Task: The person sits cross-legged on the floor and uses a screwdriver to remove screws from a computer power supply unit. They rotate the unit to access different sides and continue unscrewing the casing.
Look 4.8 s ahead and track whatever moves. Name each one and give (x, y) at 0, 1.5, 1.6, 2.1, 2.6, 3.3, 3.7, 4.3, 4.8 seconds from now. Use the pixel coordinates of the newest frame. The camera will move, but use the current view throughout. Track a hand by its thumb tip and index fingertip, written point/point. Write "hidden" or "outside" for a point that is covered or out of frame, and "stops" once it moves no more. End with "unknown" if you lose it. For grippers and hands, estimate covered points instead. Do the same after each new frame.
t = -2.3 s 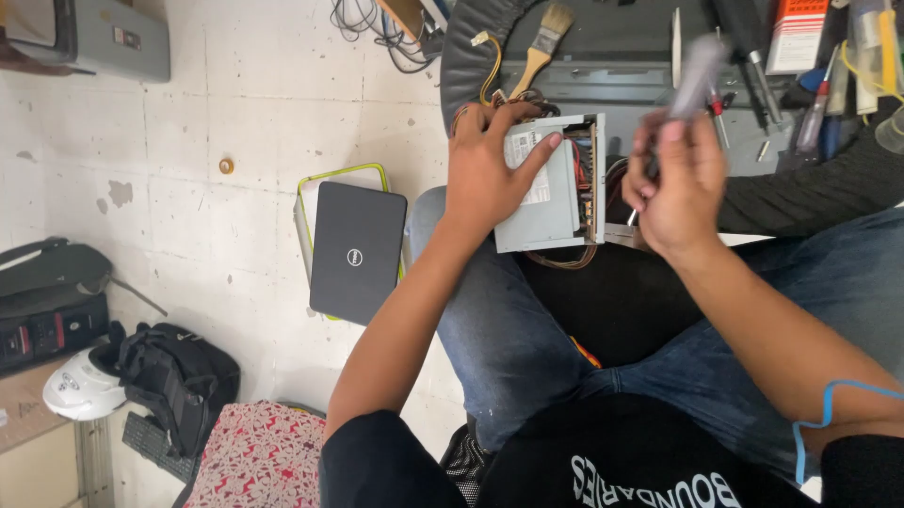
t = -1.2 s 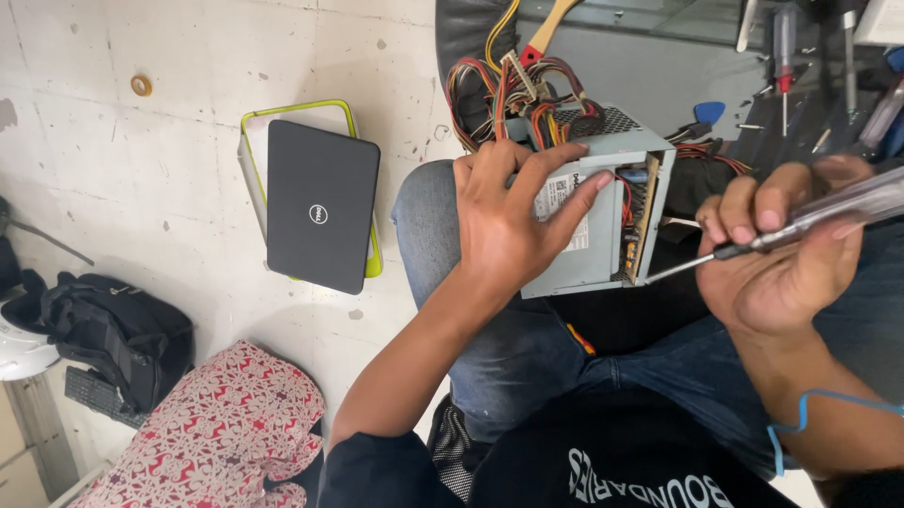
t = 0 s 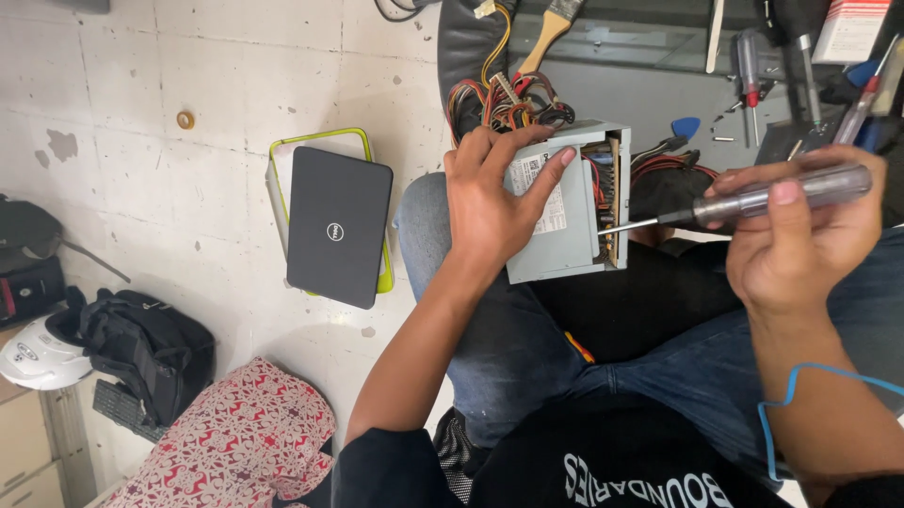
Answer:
gray computer power supply with wires: (565, 202) (575, 184) (578, 185) (599, 191) (582, 199) (574, 201) (571, 202) (568, 193) (564, 193)
large screwdriver with translucent gray handle: (734, 206) (721, 198) (723, 199) (722, 196) (731, 201) (735, 206) (748, 194) (737, 205) (751, 217)
left hand: (568, 156)/(547, 135) (600, 148)/(644, 95) (598, 141)/(641, 93) (614, 222)/(654, 89) (487, 219)/(670, 150) (496, 213)/(636, 149) (488, 212)/(637, 148) (574, 229)/(657, 208) (513, 246)/(640, 201)
right hand: (782, 180)/(806, 162) (658, 213)/(728, 195) (660, 212)/(726, 195) (661, 207)/(730, 196) (669, 216)/(738, 195) (692, 225)/(736, 176) (718, 193)/(692, 200) (662, 234)/(690, 211) (721, 206)/(706, 227)

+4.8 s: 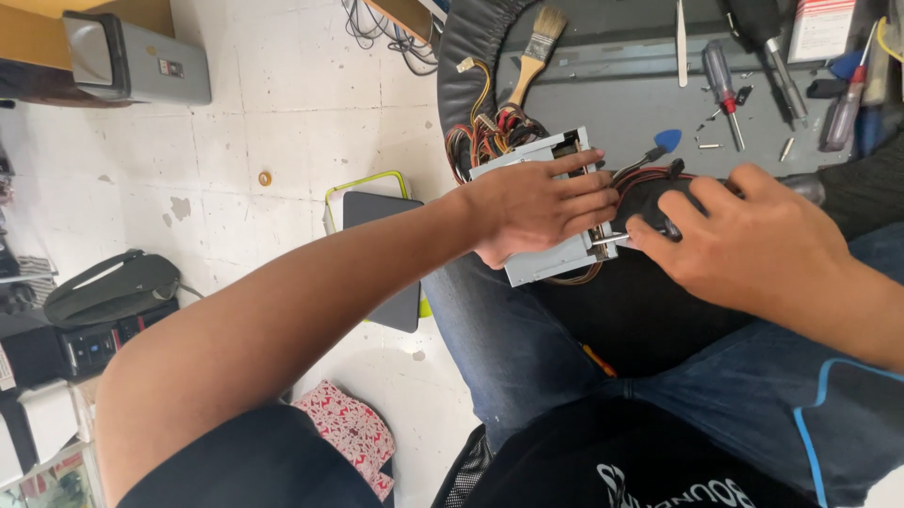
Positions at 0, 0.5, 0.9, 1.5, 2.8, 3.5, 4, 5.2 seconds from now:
gray computer power supply with wires: (545, 209) (545, 205) (545, 206) (548, 206) (567, 218) (572, 220) (570, 217) (590, 212)
large screwdriver with translucent gray handle: (703, 216) (741, 208) (717, 188) (701, 177) (717, 178) (748, 216) (730, 211) (635, 260)
left hand: (505, 260)/(616, 210) (513, 225)/(545, 56) (543, 151)/(593, 99) (563, 156)/(601, 139) (511, 281)/(620, 178) (517, 280)/(621, 178) (519, 280)/(624, 183) (547, 275)/(625, 160)
right hand: (672, 208)/(665, 229) (681, 234)/(705, 213) (666, 197)/(670, 185) (636, 191)/(650, 174) (648, 184)/(675, 184) (684, 233)/(732, 236) (663, 229)/(700, 222) (550, 275)/(655, 202)

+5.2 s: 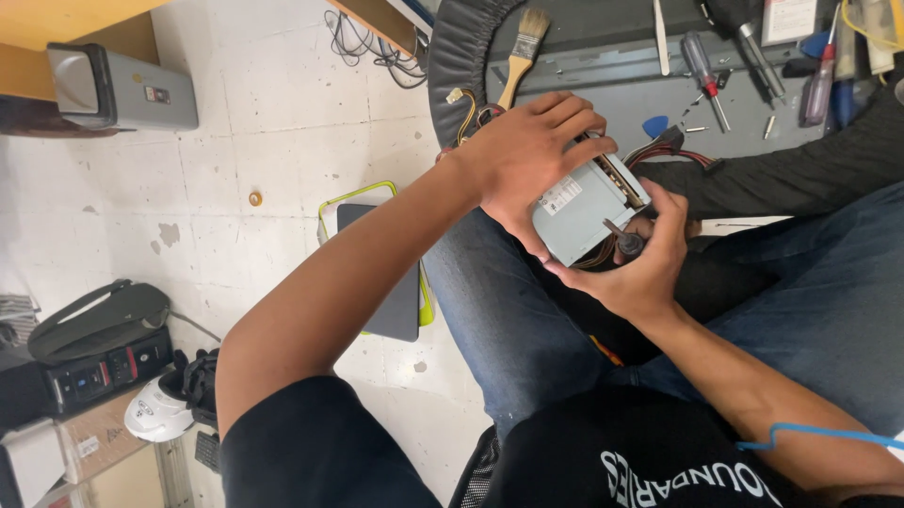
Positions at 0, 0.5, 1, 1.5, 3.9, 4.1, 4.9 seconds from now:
gray computer power supply with wires: (582, 200) (571, 202) (566, 201) (580, 175) (547, 151) (567, 145) (576, 144)
large screwdriver with translucent gray handle: (629, 243) (620, 246) (619, 247) (660, 215) hidden hidden (726, 153)
left hand: (545, 265)/(610, 149) (546, 274)/(595, 131) (527, 259)/(593, 138) (562, 244)/(600, 76) (466, 155)/(486, 130) (473, 160)/(495, 138) (525, 173)/(503, 154)
right hand: (548, 265)/(642, 186) (541, 268)/(638, 191) (541, 269)/(636, 195) (584, 237)/(668, 169) unknown

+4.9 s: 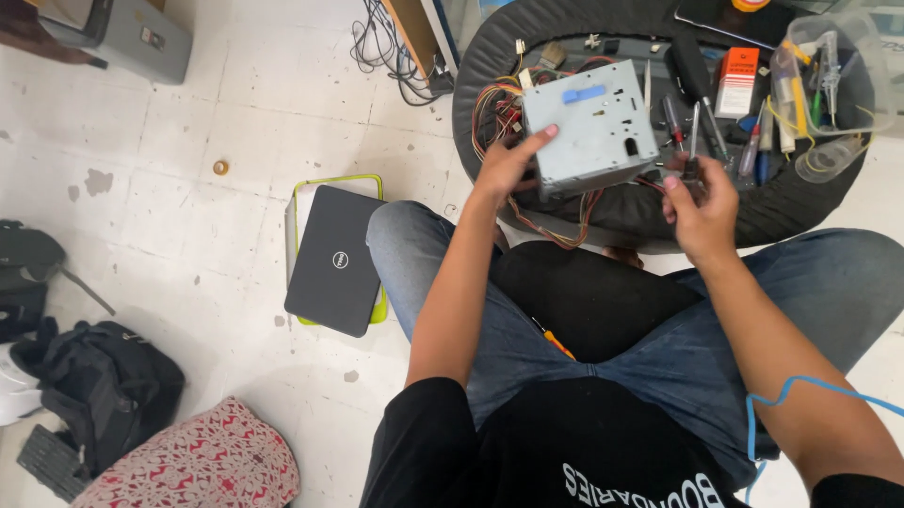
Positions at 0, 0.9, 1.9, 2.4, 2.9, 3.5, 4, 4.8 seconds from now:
gray computer power supply with wires: (589, 128) (586, 135) (586, 142) (586, 139) (586, 139) (579, 156) (602, 137) (588, 147)
large screwdriver with translucent gray handle: (692, 169) (689, 148) (630, 187) (624, 185) (615, 171) (579, 98) (727, 155) (668, 110)
left hand: (553, 131)/(519, 136) (537, 141)/(511, 148) (535, 146)/(512, 148) (536, 147)/(514, 148) (536, 149)/(515, 150) (494, 125)/(516, 144) (575, 193)/(509, 119) (517, 137)/(534, 169)
right hand: (668, 176)/(680, 159) (677, 156)/(686, 146) (593, 184)/(611, 171) (596, 190)/(601, 179) (578, 174)/(587, 162) (554, 108)/(561, 97) (688, 157)/(699, 142) (630, 113)/(647, 125)

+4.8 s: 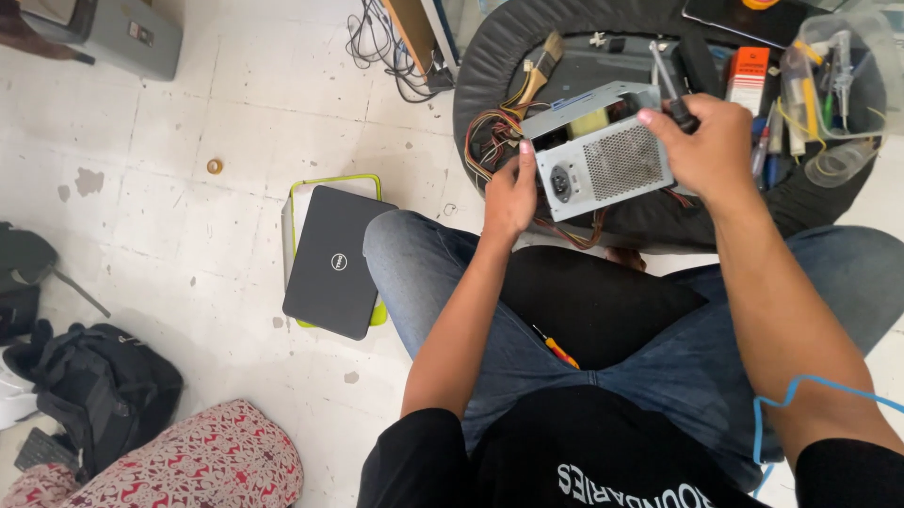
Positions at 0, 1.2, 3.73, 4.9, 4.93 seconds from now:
gray computer power supply with wires: (599, 151) (602, 120) (610, 135) stops
large screwdriver with translucent gray handle: (682, 113) (699, 95) (854, 183) (717, 137) (716, 138)
left hand: (527, 142)/(542, 173) (588, 151)/(536, 121) (561, 128)/(529, 94) (576, 100)/(554, 69) (576, 99)/(554, 68)
right hand: (643, 116)/(660, 127) (675, 109)/(668, 100) (886, 135)/(864, 141) (711, 139)/(712, 126) (710, 139)/(712, 127)

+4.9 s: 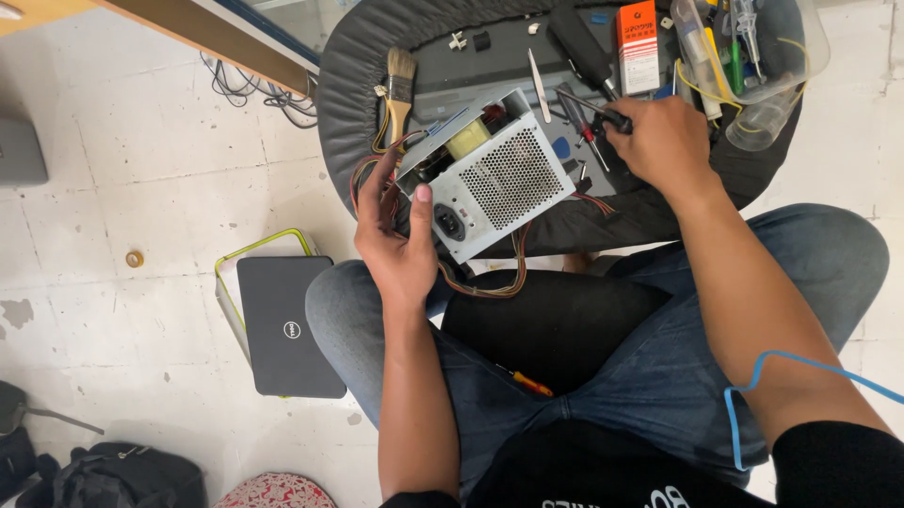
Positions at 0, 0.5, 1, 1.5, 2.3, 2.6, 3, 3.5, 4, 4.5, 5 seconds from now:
large screwdriver with translucent gray handle: (619, 121) (611, 134) (624, 126) (620, 101) (598, 94) (592, 91) (647, 87) (519, 184) (487, 169) (671, 86) (639, 108)
left hand: (423, 185)/(387, 152) (414, 187)/(386, 157) (406, 187)/(387, 161) (406, 194)/(387, 166) (388, 204)/(371, 180) (391, 210)/(369, 184) (437, 246)/(416, 236) (392, 229)/(362, 201) (452, 227)/(388, 167) (450, 227)/(394, 168) (453, 214)/(401, 162)
right hand: (612, 126)/(611, 109) (601, 140)/(602, 126) (615, 139)/(622, 121) (600, 117)/(605, 102) (592, 101)/(591, 83) (593, 102)/(592, 80) (578, 108)/(599, 67) (467, 220)/(478, 187) (441, 206)/(457, 181) (587, 101)/(625, 74) (616, 141)/(625, 113)

